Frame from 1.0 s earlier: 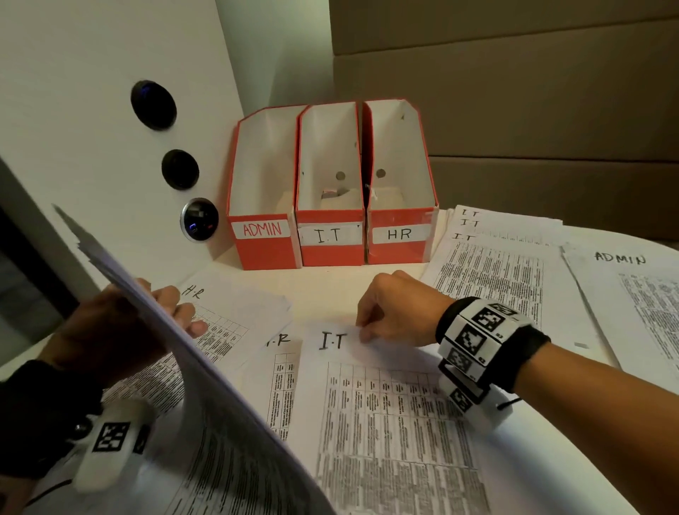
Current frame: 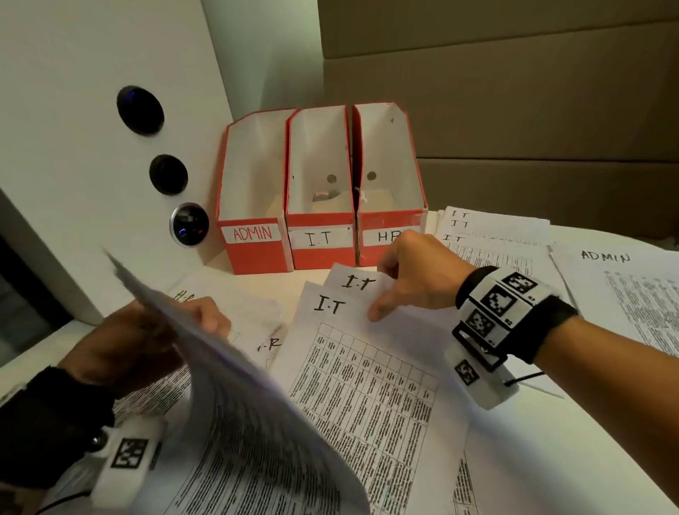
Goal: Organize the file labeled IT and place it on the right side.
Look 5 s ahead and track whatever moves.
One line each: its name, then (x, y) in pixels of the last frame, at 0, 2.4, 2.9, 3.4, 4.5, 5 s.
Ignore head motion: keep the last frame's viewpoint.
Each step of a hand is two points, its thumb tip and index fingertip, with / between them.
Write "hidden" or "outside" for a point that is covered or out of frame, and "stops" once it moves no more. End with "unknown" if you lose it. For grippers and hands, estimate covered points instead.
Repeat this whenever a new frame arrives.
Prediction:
stack of printed sheets labeled IT: (249, 425) hidden (280, 387) (292, 377) (271, 292) (338, 151)
printed sheet labeled IT: hidden (340, 395) (337, 277) (366, 272) hidden hidden
right hand: (367, 318)/(391, 295) (325, 260)/(329, 256) (268, 229)/(304, 220) (344, 245)/(343, 229) (432, 142)/(384, 186) unknown

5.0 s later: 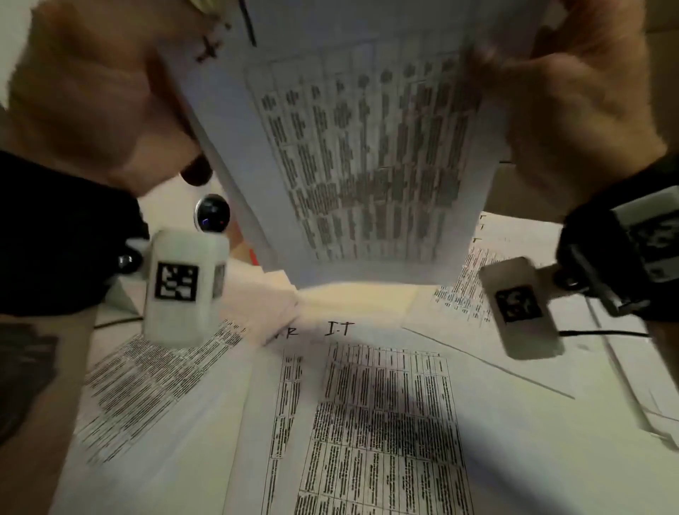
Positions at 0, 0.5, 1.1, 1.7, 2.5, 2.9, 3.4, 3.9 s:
stack of printed sheets labeled IT: (361, 149) (403, 189) (395, 209) (392, 192) (504, 268) (492, 231) stops
left hand: outside (339, 131)/(335, 103) (355, 228)/(338, 192) (340, 242)/(336, 213) (347, 403)/(357, 314) (344, 401)/(354, 315) (347, 400)/(356, 317) (350, 349)/(355, 295)

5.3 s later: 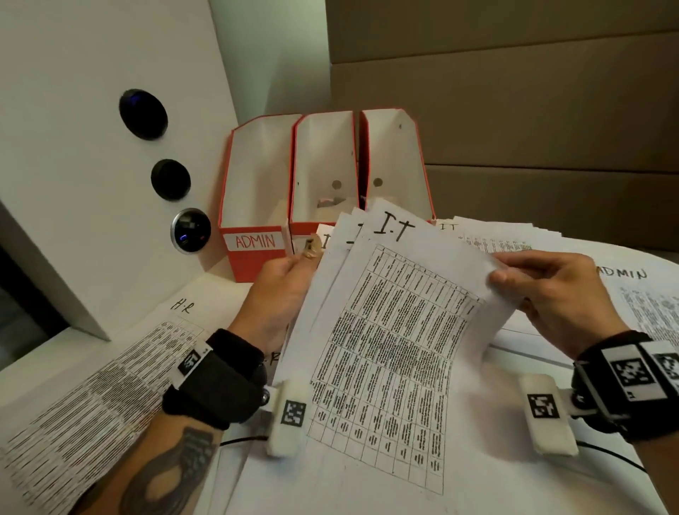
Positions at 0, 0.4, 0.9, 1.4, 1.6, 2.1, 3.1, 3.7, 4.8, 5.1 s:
stack of printed sheets labeled IT: (387, 356) (384, 372) (393, 379) (418, 378) (411, 382) (411, 373) (409, 360) (405, 373) (402, 362) (405, 365)
left hand: (326, 244)/(345, 266) (320, 284)/(323, 282) (326, 297)/(334, 287) (328, 294)/(340, 286) (330, 310)/(335, 297) (326, 314)/(333, 298) (314, 296)/(309, 271) (314, 300)/(319, 290) (306, 279)/(313, 267) (303, 280)/(314, 272)
right hand: (491, 276)/(489, 259) (475, 292)/(475, 275) (474, 309)/(486, 302) (487, 306)/(481, 279) (476, 313)/(475, 281) (491, 308)/(488, 288) (486, 308)/(496, 296) (487, 311)/(478, 295) (481, 291)/(477, 270) (480, 294)/(477, 274)

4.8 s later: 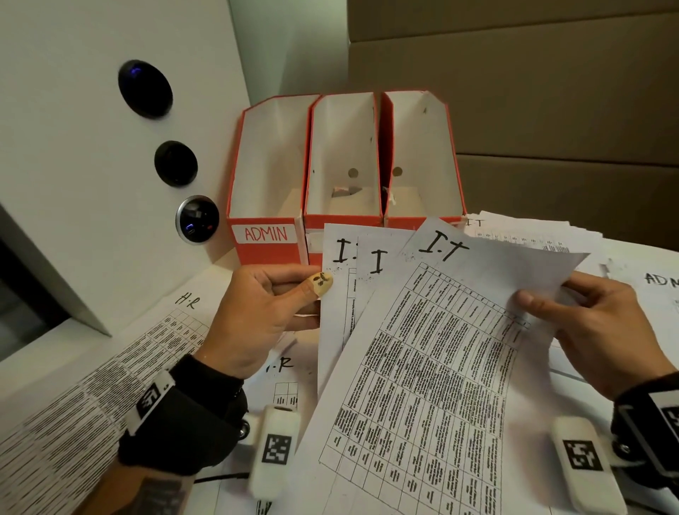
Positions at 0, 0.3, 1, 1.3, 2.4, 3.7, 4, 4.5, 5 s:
stack of printed sheets labeled IT: (430, 382) (431, 386) (428, 385) (427, 386) (410, 312) (393, 300) (584, 175) (538, 286) (627, 294)
left hand: (322, 282)/(329, 268) (318, 283)/(331, 274) (326, 285)/(331, 268) (336, 294)/(329, 264) (315, 157)/(306, 109) (351, 268)/(308, 215) (389, 343)/(360, 288) (361, 434)/(361, 341) (347, 327)/(346, 302)
right hand: (528, 305)/(517, 277) (521, 305)/(516, 281) (524, 305)/(517, 288) (525, 308)/(518, 281) (492, 260)/(488, 209) (456, 303)/(455, 271) (628, 234)/(639, 208) (595, 282)/(588, 261) (453, 343)/(467, 328)

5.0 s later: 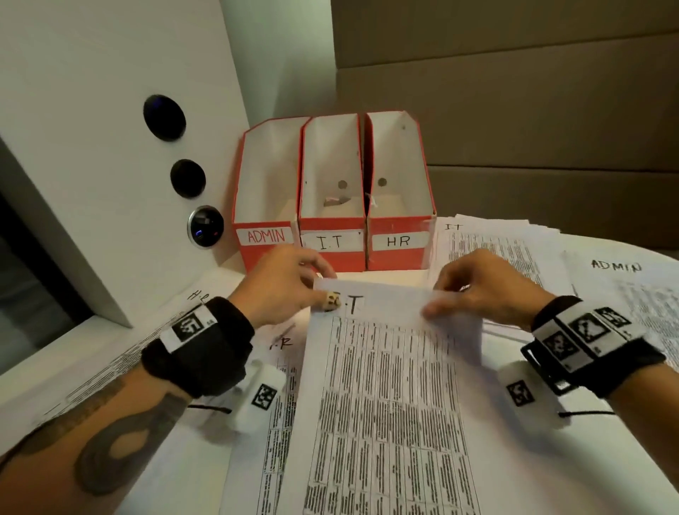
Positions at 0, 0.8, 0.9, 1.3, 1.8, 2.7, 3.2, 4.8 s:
stack of printed sheets labeled IT: (387, 404) (402, 346) (388, 348) (397, 364) (417, 197) (514, 222) (484, 254) (400, 221)
printed sheet labeled IT: hidden hidden hidden hidden (410, 446) (410, 446) (364, 399) hidden
left hand: (336, 304)/(334, 284) (333, 285)/(337, 275) (337, 292)/(341, 277) (352, 299)/(354, 276) (366, 138)/(333, 149) (361, 390)/(362, 328) (343, 256)/(342, 252) (360, 221)/(334, 223)
right hand: (422, 314)/(434, 303) (490, 281)/(486, 260) (481, 287)/(476, 256) (466, 282)/(476, 256) (466, 172)/(468, 155) (553, 206)/(562, 179) (538, 233)/(517, 224) (459, 208)/(467, 165)

